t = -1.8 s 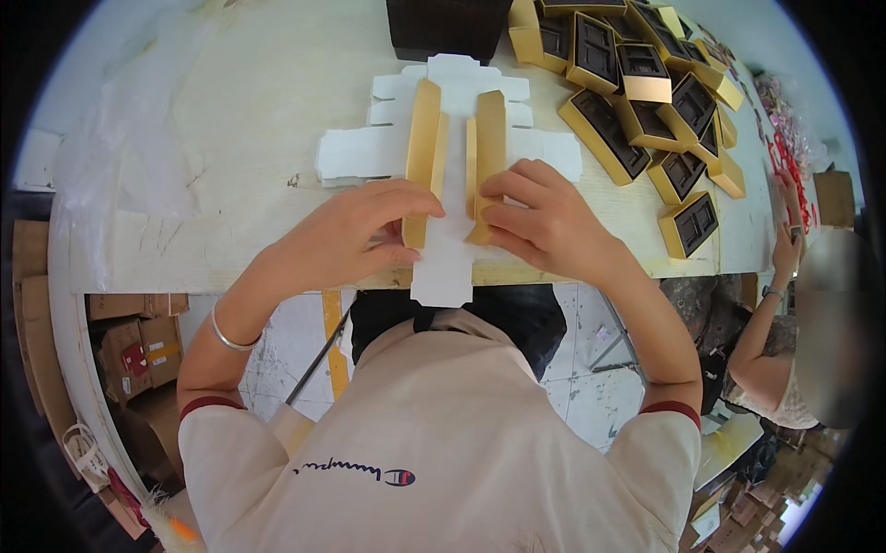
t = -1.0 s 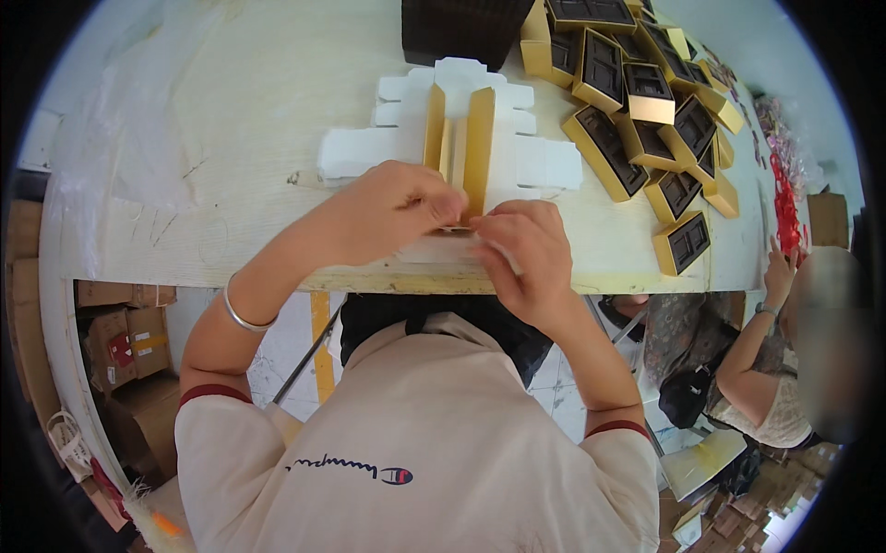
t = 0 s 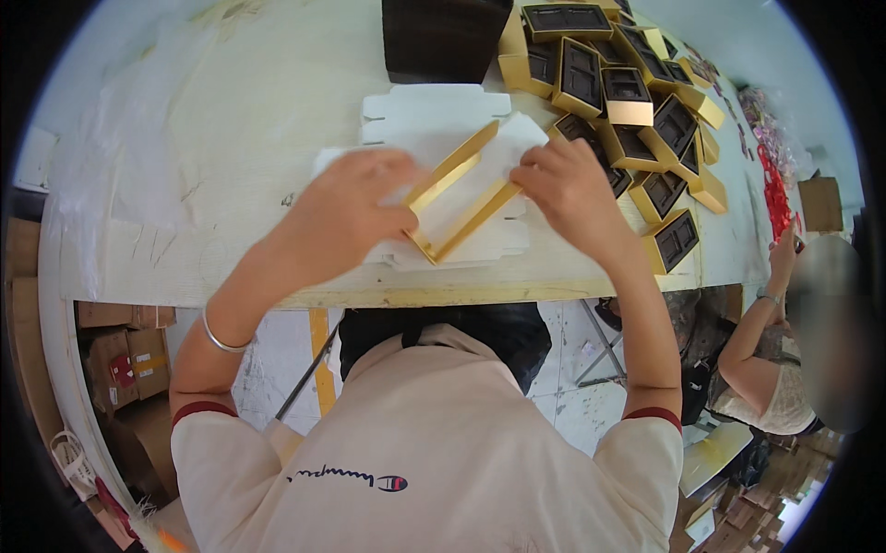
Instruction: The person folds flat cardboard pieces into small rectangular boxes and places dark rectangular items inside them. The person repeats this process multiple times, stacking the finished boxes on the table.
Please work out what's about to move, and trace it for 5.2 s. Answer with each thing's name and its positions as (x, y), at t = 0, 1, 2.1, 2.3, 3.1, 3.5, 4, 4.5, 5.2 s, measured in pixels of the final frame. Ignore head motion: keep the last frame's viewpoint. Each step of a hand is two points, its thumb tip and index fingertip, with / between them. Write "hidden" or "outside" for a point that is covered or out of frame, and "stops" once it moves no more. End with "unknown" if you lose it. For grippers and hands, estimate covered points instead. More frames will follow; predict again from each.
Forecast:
gold and white cardboard box: (464, 196) (449, 199) (441, 180) (442, 179) (459, 188) (456, 190) (453, 191) (453, 196) (455, 213)
left hand: (393, 230)/(419, 207) (439, 267)/(434, 251) (446, 231)/(442, 213) (449, 237)/(445, 224) (455, 266)/(433, 246) (445, 244)/(439, 206) (421, 236)/(420, 168) (411, 241)/(411, 156) (427, 250)/(456, 164)
right hand: (526, 191)/(523, 180) (486, 267)/(484, 246) (466, 253)/(462, 216) (471, 249)/(463, 209) (477, 140)/(481, 120) (475, 157)/(474, 136) (501, 56)/(519, 47) outside (565, 166)/(574, 184)

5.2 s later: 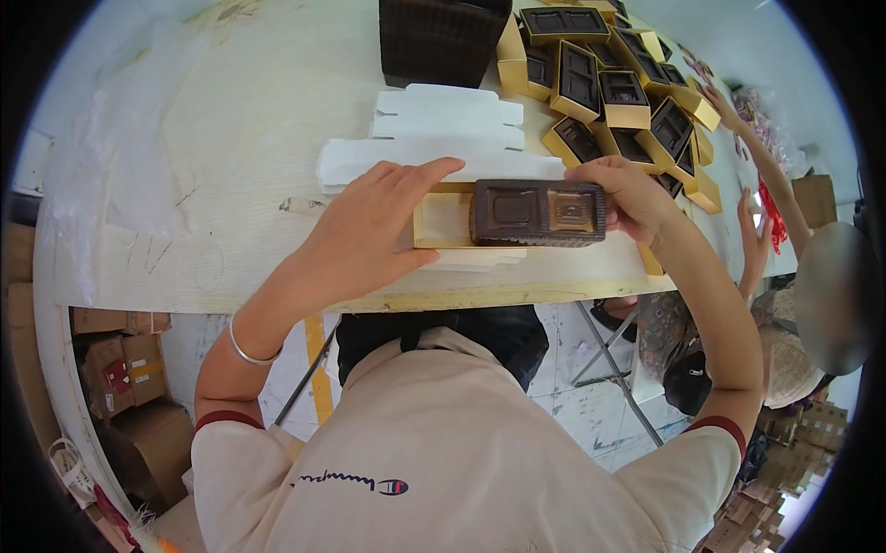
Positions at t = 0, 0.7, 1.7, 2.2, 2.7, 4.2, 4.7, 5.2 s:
gold and white cardboard box: (457, 217) (466, 230) (470, 230) hidden hidden hidden hidden hidden
dark brown plastic tray insert: (539, 212) (467, 221) (471, 222) hidden hidden hidden hidden hidden
gold and white cardboard box: (440, 145) (440, 145) (440, 145) (440, 145) (449, 182) (460, 176) (438, 214) (440, 195)
left hand: (429, 254)/(458, 167) (459, 267)/(477, 176) (449, 260)/(457, 163) (418, 283)/(420, 188) (417, 266)/(416, 231) (415, 171)/(401, 86) (442, 183)/(488, 150) (426, 272)/(433, 236)
right hand: (565, 169)/(573, 187) (525, 254)/(504, 221) (478, 277)/(482, 222) (614, 82)/(624, 38) (496, 245)/(503, 232) (430, 313)/(427, 245) (461, 225)/(475, 217) (466, 238)/(468, 204)

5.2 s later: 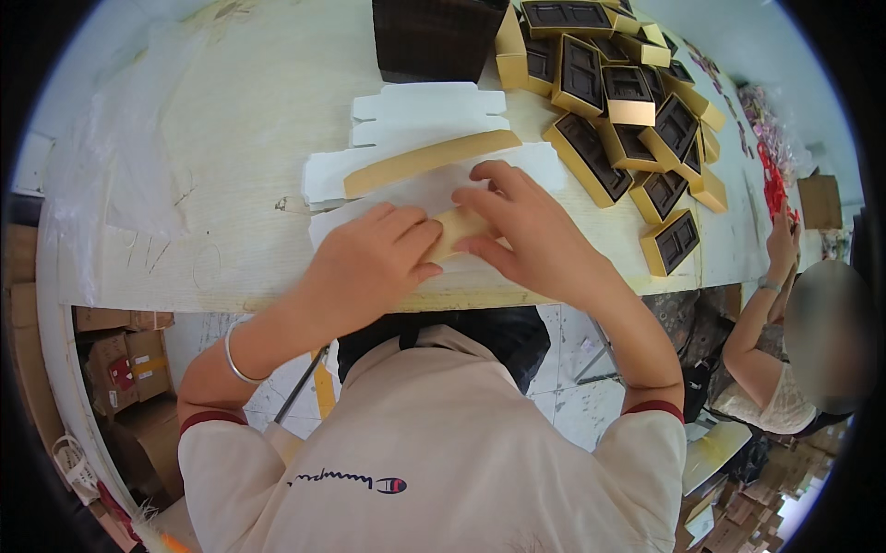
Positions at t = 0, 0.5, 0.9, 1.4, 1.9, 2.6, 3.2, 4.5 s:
gold and white cardboard box: (436, 196) (434, 184) (441, 199) (455, 200) (469, 197) (466, 181) (467, 167) (442, 187)
left hand: (424, 273)/(430, 236) (405, 167)/(397, 145) (394, 189)/(396, 162) (413, 219)/(445, 195) (446, 290)/(448, 241) (459, 246)/(442, 237) (451, 228)/(449, 202) (415, 268)/(424, 235)
right hand: (465, 238)/(466, 204) (479, 207)/(465, 205) (462, 250)/(447, 230) (473, 267)/(473, 244) (473, 260)/(480, 238) (472, 285)/(470, 238) (466, 243)/(467, 203) (515, 235)/(485, 202)

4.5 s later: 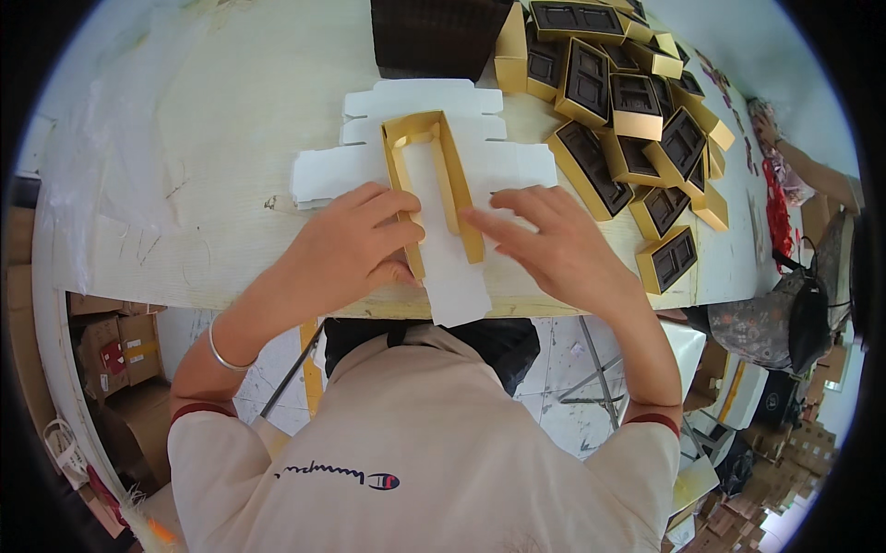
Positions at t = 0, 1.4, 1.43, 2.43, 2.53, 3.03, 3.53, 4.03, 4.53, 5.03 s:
gold and white cardboard box: (433, 194) (439, 170) (439, 169) (442, 203) (438, 206) (452, 217) (435, 206) (418, 214) (446, 228) (416, 240)
dark brown plastic tray insert: hidden hidden hidden outside outside outside outside (500, 214) (460, 210) (444, 223)
left hand: (403, 275)/(412, 242) (428, 234)/(424, 211) (428, 238)/(425, 218) (435, 259)/(436, 204) (431, 259)/(432, 195) (411, 263)/(417, 190) (396, 244)/(407, 158) (419, 242)/(450, 158) (430, 258)/(461, 161) (435, 269)/(465, 175)
right hand: (507, 246)/(477, 212) (464, 243)/(458, 226) (463, 245)/(455, 228) (465, 151)/(466, 143) (462, 151)/(465, 142) (510, 48)/(528, 31) outside (544, 169)/(543, 185) (517, 262)/(511, 215) (503, 238)/(475, 206)

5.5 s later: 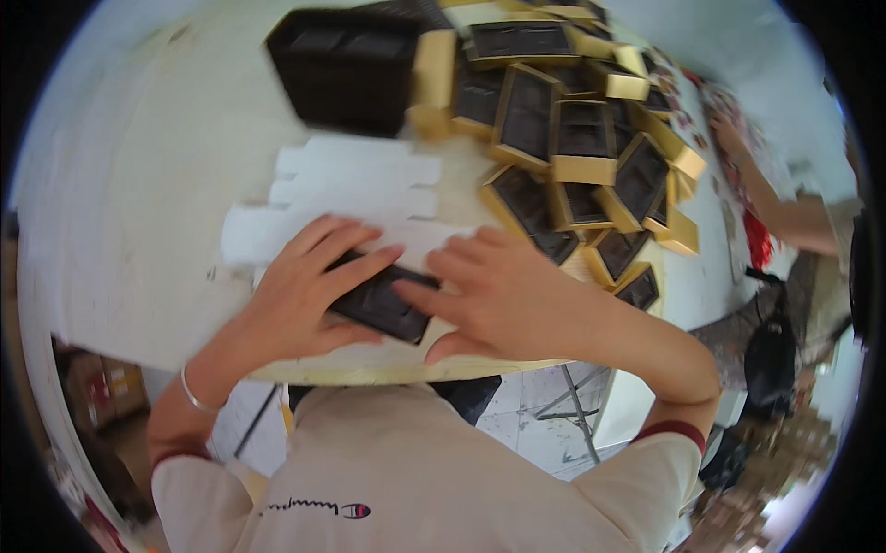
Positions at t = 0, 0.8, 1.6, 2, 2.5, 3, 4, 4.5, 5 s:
gold and white cardboard box: (377, 304) (374, 276) (611, 82) stops
dark brown plastic tray insert: (379, 296) (372, 269) (619, 77) stops
gold and white cardboard box: (360, 207) (360, 207) (360, 207) (337, 260) (340, 242) (343, 225) (356, 294) (356, 236) (353, 227)
left hand: (371, 340)/(388, 251) (378, 322)/(385, 238) (330, 337)/(319, 251) (324, 363)/(319, 311) (325, 291)/(322, 278) (325, 265)/(323, 258) (355, 277)/(366, 238) (343, 317)/(344, 281) (336, 285)/(339, 270)
right hand: (432, 346)/(406, 293) (406, 339)/(411, 276) (391, 349)/(386, 277) (396, 345)/(380, 319) (399, 291)/(384, 278) (371, 256)/(379, 251) (417, 377)/(413, 346) (389, 274)/(396, 253) (412, 273)/(402, 262)

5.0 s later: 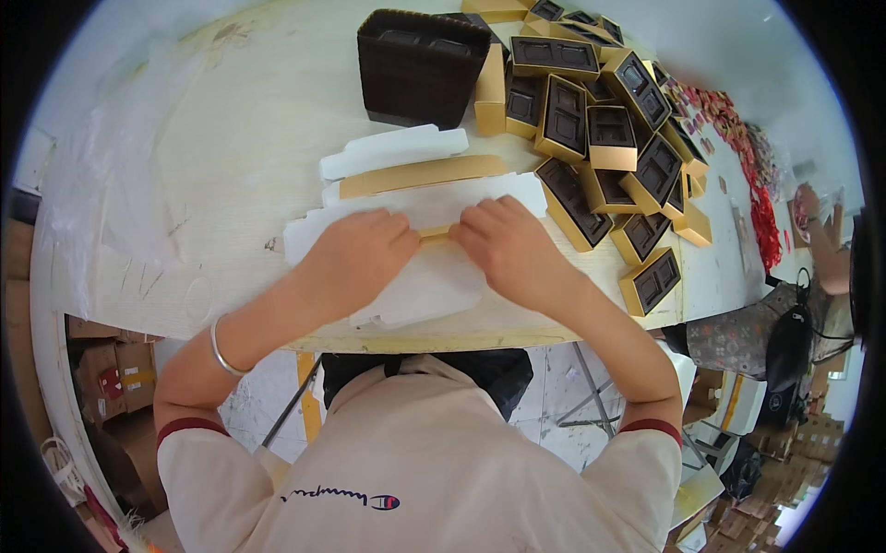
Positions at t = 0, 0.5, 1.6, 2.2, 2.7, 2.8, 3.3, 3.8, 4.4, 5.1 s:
gold and white cardboard box: (415, 207) (433, 210) (422, 240) (419, 237) (422, 220) (417, 219) (421, 221) (445, 214) (434, 247) (417, 231)
left hand: (399, 258)/(404, 243) (386, 192)/(385, 178) (397, 325)/(413, 282) (425, 305)/(416, 296) (411, 297)/(411, 284) (414, 283)/(415, 259) (405, 299)/(410, 289) (380, 283)/(415, 231) (402, 303)/(411, 274) (412, 296)/(419, 281)
right hand: (472, 249)/(463, 238) (435, 247)/(430, 234) (438, 301)/(442, 292) (454, 346)/(441, 307) (434, 297)/(439, 275) (437, 293)/(440, 265) (439, 310)/(429, 287) (469, 286)/(472, 267) (480, 294)/(470, 274) (456, 322)/(442, 295)

